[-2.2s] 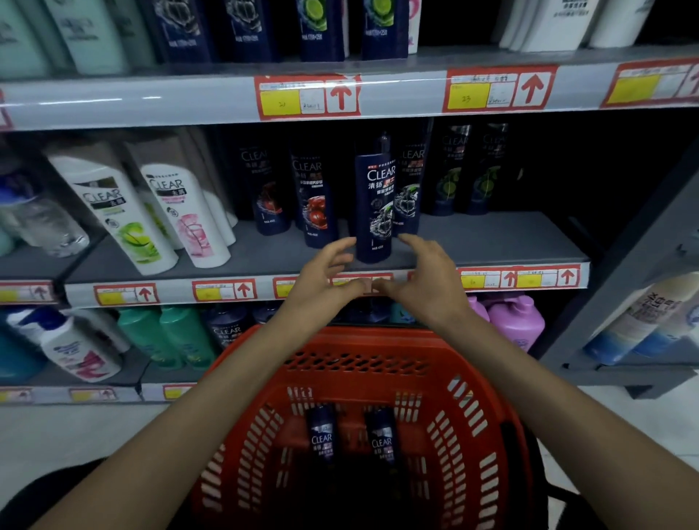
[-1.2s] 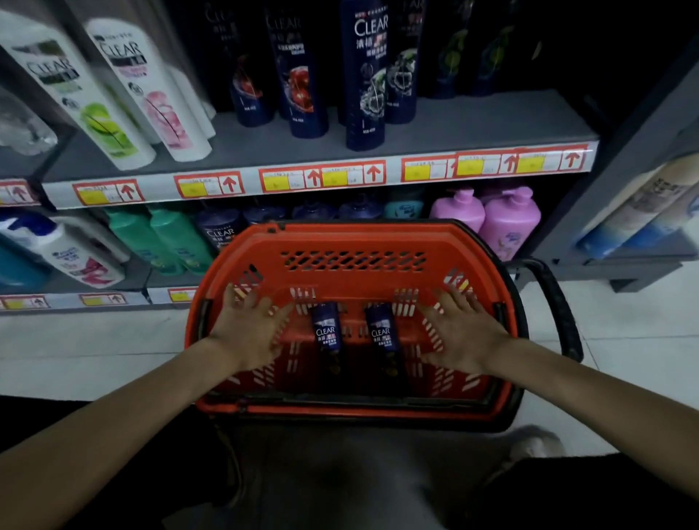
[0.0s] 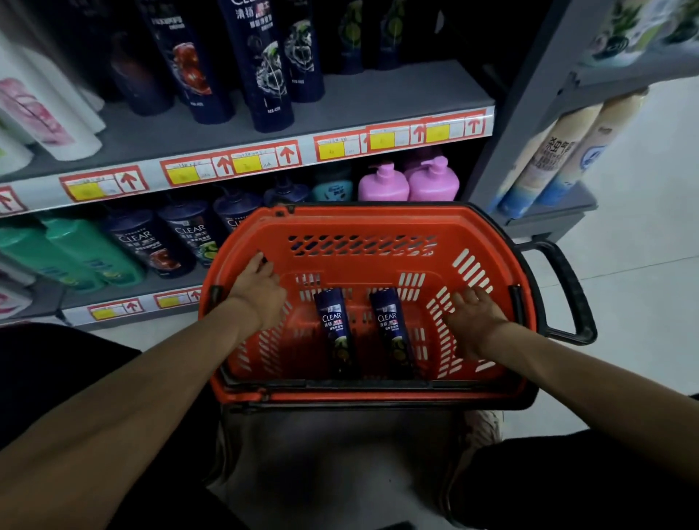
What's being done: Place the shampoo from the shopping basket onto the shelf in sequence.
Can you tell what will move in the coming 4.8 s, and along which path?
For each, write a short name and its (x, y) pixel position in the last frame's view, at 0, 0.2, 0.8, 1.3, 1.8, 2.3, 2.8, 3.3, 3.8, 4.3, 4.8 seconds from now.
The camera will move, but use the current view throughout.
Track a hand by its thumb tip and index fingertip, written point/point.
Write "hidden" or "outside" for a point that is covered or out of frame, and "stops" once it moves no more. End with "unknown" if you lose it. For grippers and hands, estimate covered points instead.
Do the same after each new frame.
navy Clear shampoo bottle with lime picture: (335, 330) (335, 330) (338, 335) (339, 324) (355, 246) (351, 219) (389, 200) (415, 171) (435, 149) (427, 86) (423, 48)
left hand: (285, 311)/(281, 294) (312, 305)/(314, 289) (334, 308)/(323, 309) (342, 296)/(329, 291) (360, 206)/(353, 197) (363, 168)/(356, 171) (384, 154)/(381, 158) (381, 156)/(390, 151) (437, 193)/(421, 153) (405, 104)/(407, 98) (406, 55)/(405, 52)
right hand: (464, 350)/(448, 311) (442, 350)/(431, 331) (345, 318)/(350, 314) (337, 310)/(351, 301) (356, 230)/(373, 216) (358, 210)/(364, 189) (371, 226)/(390, 178) (398, 174)/(402, 161) (393, 131)/(438, 127) (411, 150)/(409, 132) (407, 108)/(407, 98)

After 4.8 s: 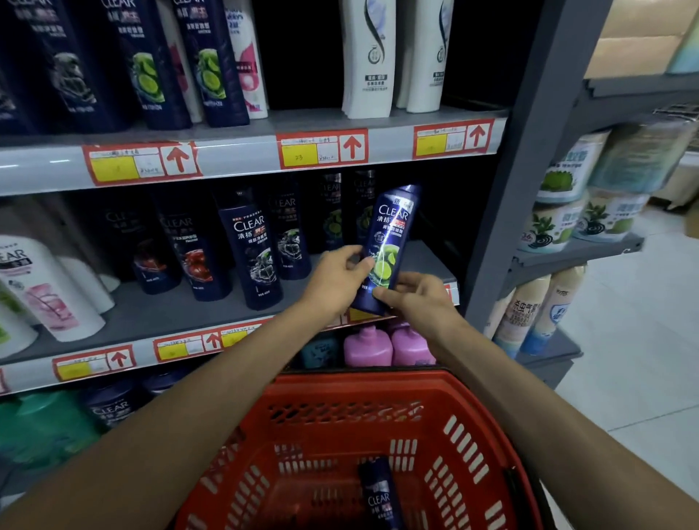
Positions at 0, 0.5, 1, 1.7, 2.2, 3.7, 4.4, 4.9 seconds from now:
navy Clear shampoo bottle with lime picture: (387, 249) (385, 219) (377, 217) stops
navy Clear shampoo bottle with lime picture: (381, 498) (381, 498) (381, 498) (381, 498) (381, 498) (375, 498) (341, 374) (366, 390)
left hand: (372, 258)/(372, 252) (381, 241)/(365, 218) (380, 250)/(358, 228) (377, 302)/(353, 257) (379, 424)/(354, 363) (394, 473)/(363, 454) (357, 346)/(338, 349) (339, 322)/(352, 353)
right hand: (377, 296)/(376, 286) (379, 259)/(387, 237) (383, 254)/(384, 234) (392, 312)/(410, 245) (399, 497)/(392, 400) outside/(425, 524) (345, 429)/(374, 381) (354, 416)/(356, 383)

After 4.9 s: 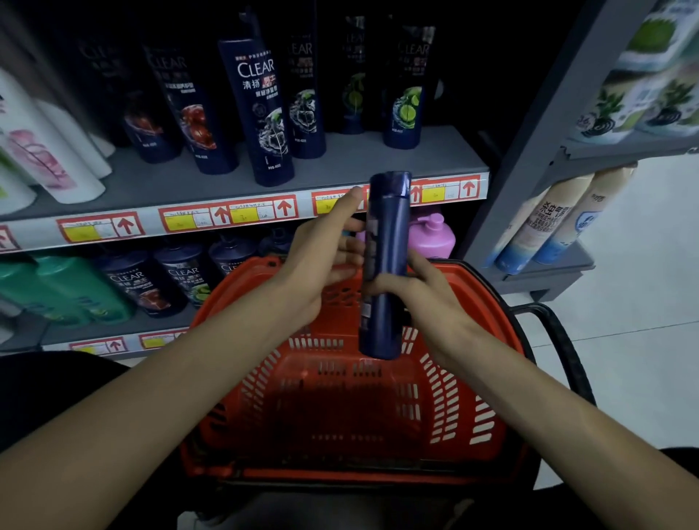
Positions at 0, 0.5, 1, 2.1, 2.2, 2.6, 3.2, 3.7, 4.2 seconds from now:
navy Clear shampoo bottle with lime picture: (386, 264) (400, 246) (391, 171) (359, 105) (361, 97) (373, 86) (366, 86) (365, 101) (365, 101)
left hand: (360, 193)/(371, 231) (364, 207)/(369, 231) (394, 218)/(371, 177) (354, 124)/(362, 107) (354, 122)/(363, 100) (353, 147)/(344, 89) (351, 156)/(338, 94) (356, 171)/(350, 119) (352, 264)/(339, 203)
right hand: (369, 292)/(371, 262) (407, 260)/(373, 240) (389, 213)/(407, 149) (337, 173)/(358, 153) (339, 170)/(357, 148) (353, 144)/(378, 126) (351, 139)/(374, 132) (379, 171)/(398, 133) (380, 270)/(418, 200)

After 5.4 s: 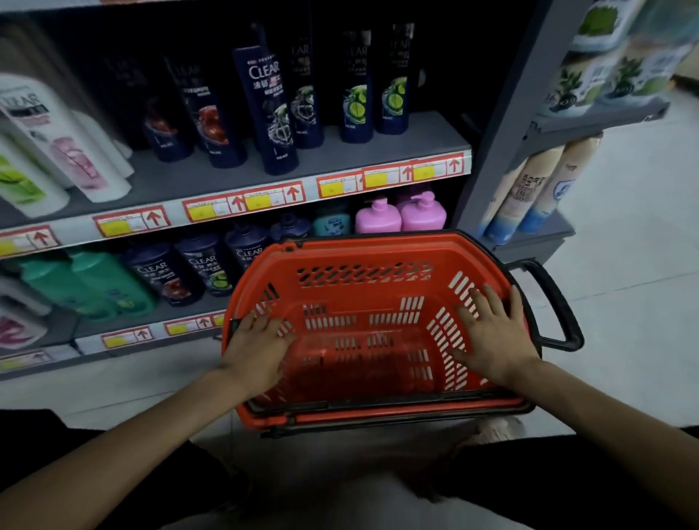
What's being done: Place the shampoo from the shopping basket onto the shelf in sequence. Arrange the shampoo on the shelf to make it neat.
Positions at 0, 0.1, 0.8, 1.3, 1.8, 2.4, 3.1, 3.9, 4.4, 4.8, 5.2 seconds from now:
red shopping basket: (375, 333) (364, 334) (281, 352) (240, 367) (242, 362) (232, 377) (210, 358) stops
white Clear shampoo bottle with green label: (20, 175) (20, 175) (20, 175) (20, 175) (20, 175) (20, 175) outside outside outside outside outside
white Clear shampoo bottle with green label: hidden hidden (29, 123) (29, 123) (29, 123) (29, 123) (29, 123) (29, 123) outside outside outside
left hand: (279, 369)/(295, 327) (265, 375)/(278, 336) (144, 408)/(151, 361) (87, 439)/(73, 391) (79, 445)/(50, 395) (44, 354)/(25, 323) outside outside outside outside outside
right hand: (446, 349)/(455, 299) (429, 347)/(439, 299) (308, 357)/(296, 309) (281, 348)/(277, 309) (269, 342)/(254, 304) (142, 331)/(152, 267) (141, 283)/(125, 225) (18, 242)/(14, 213) (12, 200)/(49, 163) (11, 175)/(58, 161) outside

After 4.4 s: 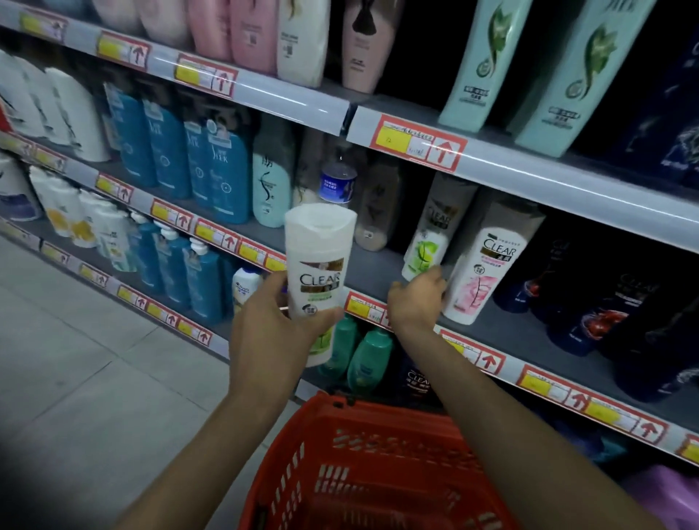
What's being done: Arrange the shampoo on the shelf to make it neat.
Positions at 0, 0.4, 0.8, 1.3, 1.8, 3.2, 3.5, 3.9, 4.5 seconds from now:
white Clear shampoo bottle with green label: (317, 284) (298, 288) (258, 266) (270, 269) (275, 268) (285, 269) (298, 270) (320, 274) (381, 235)
white Clear shampoo bottle with green label: (436, 227) (433, 226) (376, 212) (357, 208) (357, 208) (430, 221) (432, 222) (434, 222) (442, 225)
left hand: (341, 313)/(314, 280) (325, 313)/(303, 286) (293, 290)/(270, 264) (301, 295)/(279, 266) (303, 295)/(282, 268) (316, 295)/(294, 266) (324, 298)/(304, 268) (344, 301)/(325, 274) (396, 268)/(379, 236)
right hand: (400, 284)/(437, 271) (400, 261)/(434, 267) (357, 257)/(381, 257) (408, 266)/(423, 260) (415, 257)/(434, 263) (403, 259)/(432, 263) (406, 257)/(438, 259) (407, 256)/(435, 261) (389, 292)/(419, 256)

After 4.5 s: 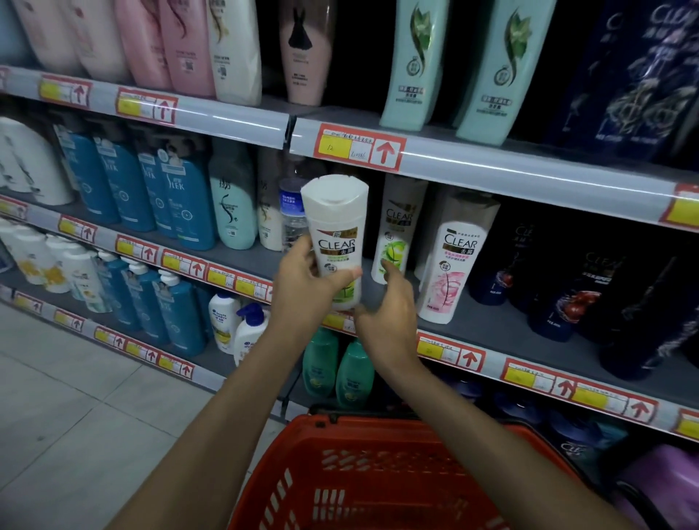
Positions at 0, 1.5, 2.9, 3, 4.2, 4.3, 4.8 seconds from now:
white Clear shampoo bottle with green label: (337, 243) (390, 235) stops
white Clear shampoo bottle with pink label: (455, 258) (455, 258) (451, 258) (450, 258) (364, 305) (364, 306) (383, 310)
white Clear shampoo bottle with pink label: hidden hidden (482, 256) (482, 256) (453, 243) (457, 246) (529, 272)
left hand: (357, 275)/(337, 244) (385, 268)/(370, 247) (473, 273)/(449, 264) (477, 276)/(449, 262) (406, 330)/(376, 309) (406, 330)/(374, 309) (440, 331)/(395, 308)
right hand: (357, 301)/(385, 260) (382, 284)/(395, 282) (511, 346)/(523, 314) (512, 347)/(522, 318) (431, 274)/(458, 280) (437, 279)/(462, 285) (499, 310)/(524, 315)

